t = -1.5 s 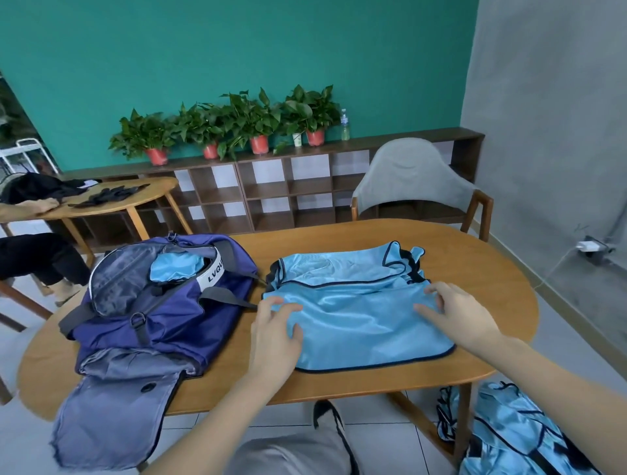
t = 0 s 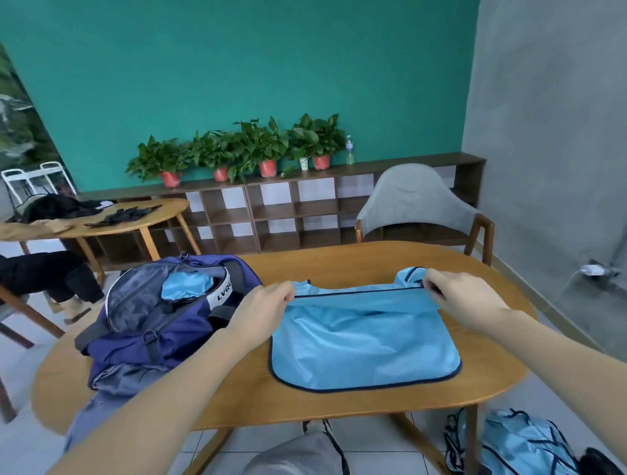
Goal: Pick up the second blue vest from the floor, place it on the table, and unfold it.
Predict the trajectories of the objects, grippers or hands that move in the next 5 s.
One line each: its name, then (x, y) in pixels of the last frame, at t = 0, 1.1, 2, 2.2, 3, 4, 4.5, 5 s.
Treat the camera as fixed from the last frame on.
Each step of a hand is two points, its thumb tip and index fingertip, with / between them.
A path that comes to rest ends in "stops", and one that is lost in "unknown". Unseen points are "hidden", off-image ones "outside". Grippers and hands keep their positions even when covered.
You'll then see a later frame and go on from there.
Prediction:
light blue vest with black trim: (362, 331) (369, 346) (397, 227) (401, 205) (376, 256) (357, 194) (355, 176) (381, 342)
left hand: (274, 300)/(282, 302) (287, 403)/(293, 397) outside outside (236, 141)/(235, 134) (280, 90)/(275, 92) (261, 144)/(258, 145) (301, 362)/(300, 367)
right hand: (434, 288)/(435, 290) (456, 397)/(458, 398) outside outside (524, 107)/(536, 81) (432, 81)/(432, 83) (448, 128)/(446, 127) (481, 349)/(492, 353)

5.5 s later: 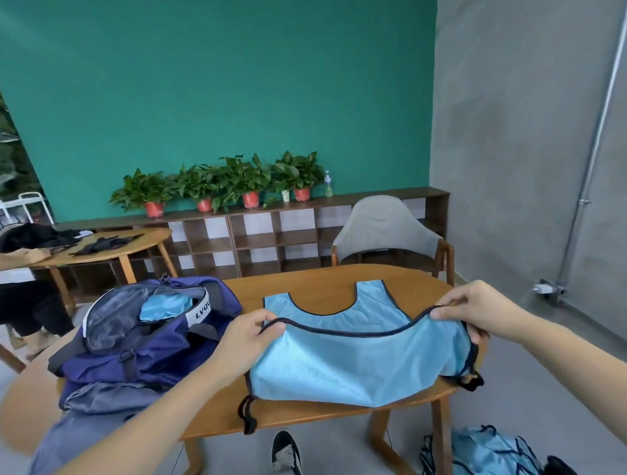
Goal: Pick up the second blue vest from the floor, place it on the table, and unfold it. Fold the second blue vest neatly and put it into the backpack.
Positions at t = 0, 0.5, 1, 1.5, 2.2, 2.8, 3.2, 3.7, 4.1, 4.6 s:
light blue vest with black trim: (358, 353) (345, 344) (353, 364) (359, 356) (359, 361) (358, 353) (352, 352) (366, 335) (363, 341) (348, 340)
left hand: (284, 324)/(280, 329) (270, 304)/(272, 305) (281, 333)/(278, 336) (285, 302)/(282, 310) (284, 317)/(283, 319) (294, 311)/(287, 301) (328, 355)/(313, 337) (318, 321)/(308, 309) (324, 316)/(304, 309) (328, 307)/(320, 301)
right hand: (431, 317)/(435, 318) (382, 289)/(382, 290) (395, 317)/(397, 321) (411, 290)/(411, 292) (398, 309)/(401, 309) (388, 297)/(395, 291) (368, 336)/(375, 321) (394, 326)/(418, 332) (378, 331)/(379, 317) (368, 337)/(374, 336)

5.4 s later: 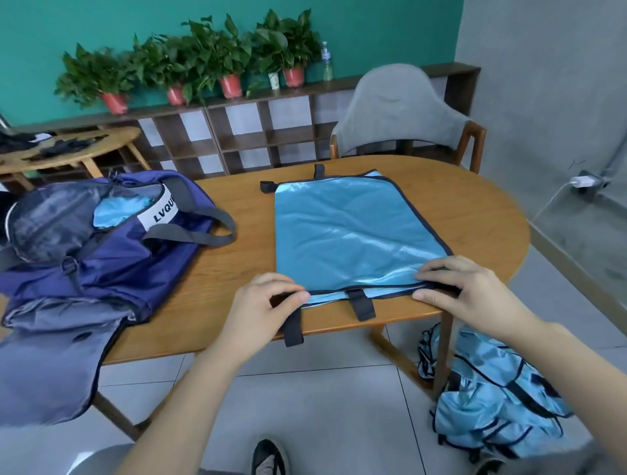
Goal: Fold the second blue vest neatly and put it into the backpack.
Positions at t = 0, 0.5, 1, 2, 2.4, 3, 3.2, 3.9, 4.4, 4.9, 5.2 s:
light blue vest with black trim: (353, 240) (356, 259) (369, 273) (362, 275) (357, 272) (343, 267) (341, 264) (346, 263) (356, 263) (358, 262) (355, 255)
left hand: (306, 296)/(305, 293) (311, 347)/(302, 317) (294, 286)/(295, 292) (292, 240)/(292, 236) (290, 237)/(282, 228) (291, 221)/(286, 220) (293, 211)/(281, 198) (360, 264)/(335, 241) (319, 255)/(294, 226) (355, 274)/(336, 239) (335, 265)/(317, 229)
right hand: (418, 292)/(413, 277) (437, 325)/(434, 306) (443, 291)/(443, 286) (401, 229)/(400, 226) (388, 222)/(391, 218) (349, 245)/(352, 242) (349, 248)/(345, 236) (336, 240)/(324, 220) (373, 224)/(364, 220) (389, 232)/(406, 237) (392, 238)/(408, 245)

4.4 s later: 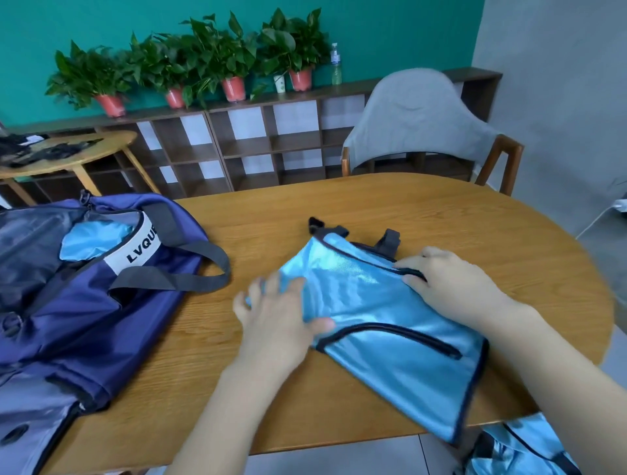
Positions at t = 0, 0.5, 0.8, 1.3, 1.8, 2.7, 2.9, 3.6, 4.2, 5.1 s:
light blue vest with black trim: (382, 323) (387, 327) (383, 317) (380, 328) (401, 357) (392, 312) (389, 314) (368, 313) (368, 317) (369, 300)
left hand: (336, 316)/(304, 272) (388, 357)/(358, 293) (360, 338)/(333, 277) (349, 411)/(349, 384) (343, 443)/(353, 409) (329, 267)/(328, 281) (326, 271)/(325, 266) (322, 288)/(333, 285) (337, 355)/(343, 344) (336, 326)/(342, 316)
right hand: (404, 272)/(390, 263) (426, 285)/(449, 295) (431, 295)/(453, 306) (440, 412)/(428, 390) (486, 425)/(478, 411) (419, 256)/(426, 248) (407, 261)/(415, 258) (374, 285)/(392, 294) (396, 334)/(389, 323) (409, 355)/(400, 326)

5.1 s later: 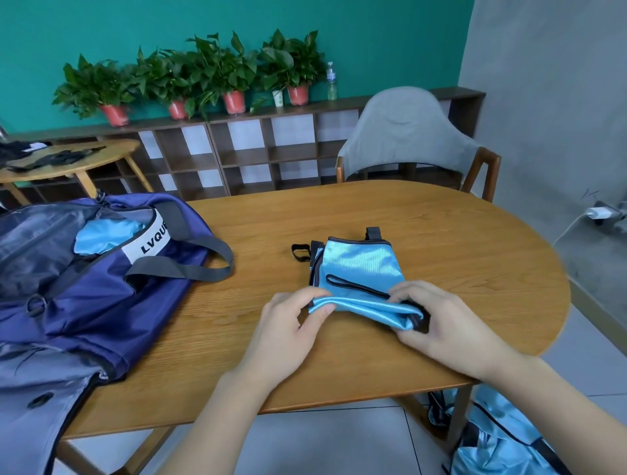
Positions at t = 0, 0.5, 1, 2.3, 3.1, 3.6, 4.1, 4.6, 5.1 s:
light blue vest with black trim: (359, 282) (370, 298) (371, 302) (363, 307) (220, 297) (48, 246) (94, 235) (128, 218) (151, 226)
left hand: (330, 304)/(336, 296) (340, 270)/(340, 265) (345, 286)/(357, 287) (334, 296)/(344, 285) (202, 311)/(188, 275) (18, 256)/(3, 239) (68, 239)/(64, 225) (96, 228)/(100, 210) (126, 222)/(132, 212)
right hand: (393, 330)/(386, 305) (404, 273)/(406, 273) (398, 267)/(408, 269) (384, 282)/(385, 264) (248, 301)/(248, 277) (44, 247)/(64, 223) (103, 235)/(107, 223) (133, 218)/(137, 204) (153, 221)/(172, 217)

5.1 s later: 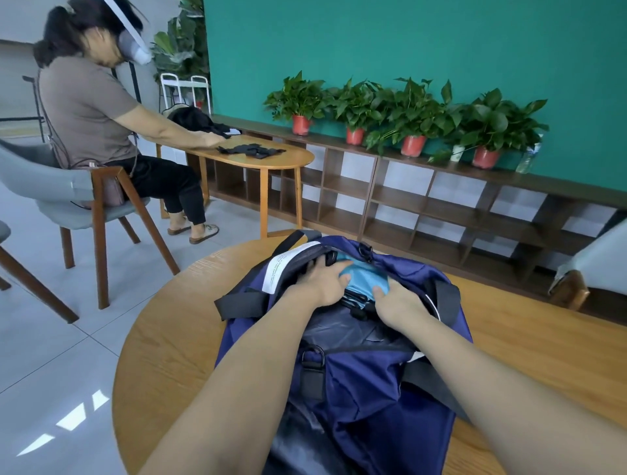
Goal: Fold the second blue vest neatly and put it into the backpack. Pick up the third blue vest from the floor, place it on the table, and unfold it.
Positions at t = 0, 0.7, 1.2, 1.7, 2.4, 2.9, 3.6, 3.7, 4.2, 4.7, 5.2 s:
light blue vest with black trim: (362, 282) (355, 272) (350, 288) (360, 298) (465, 395) hidden hidden hidden hidden hidden hidden
purple and gray backpack: (348, 362) (358, 346) (348, 352) (354, 385) stops
left hand: (347, 273)/(349, 259) (340, 273)/(333, 246) (333, 261)/(328, 239) (341, 310)/(329, 289) outside unknown
right hand: (377, 286)/(387, 282) (382, 269)/(400, 262) (376, 268)/(398, 253) (400, 315)/(398, 301) outside unknown

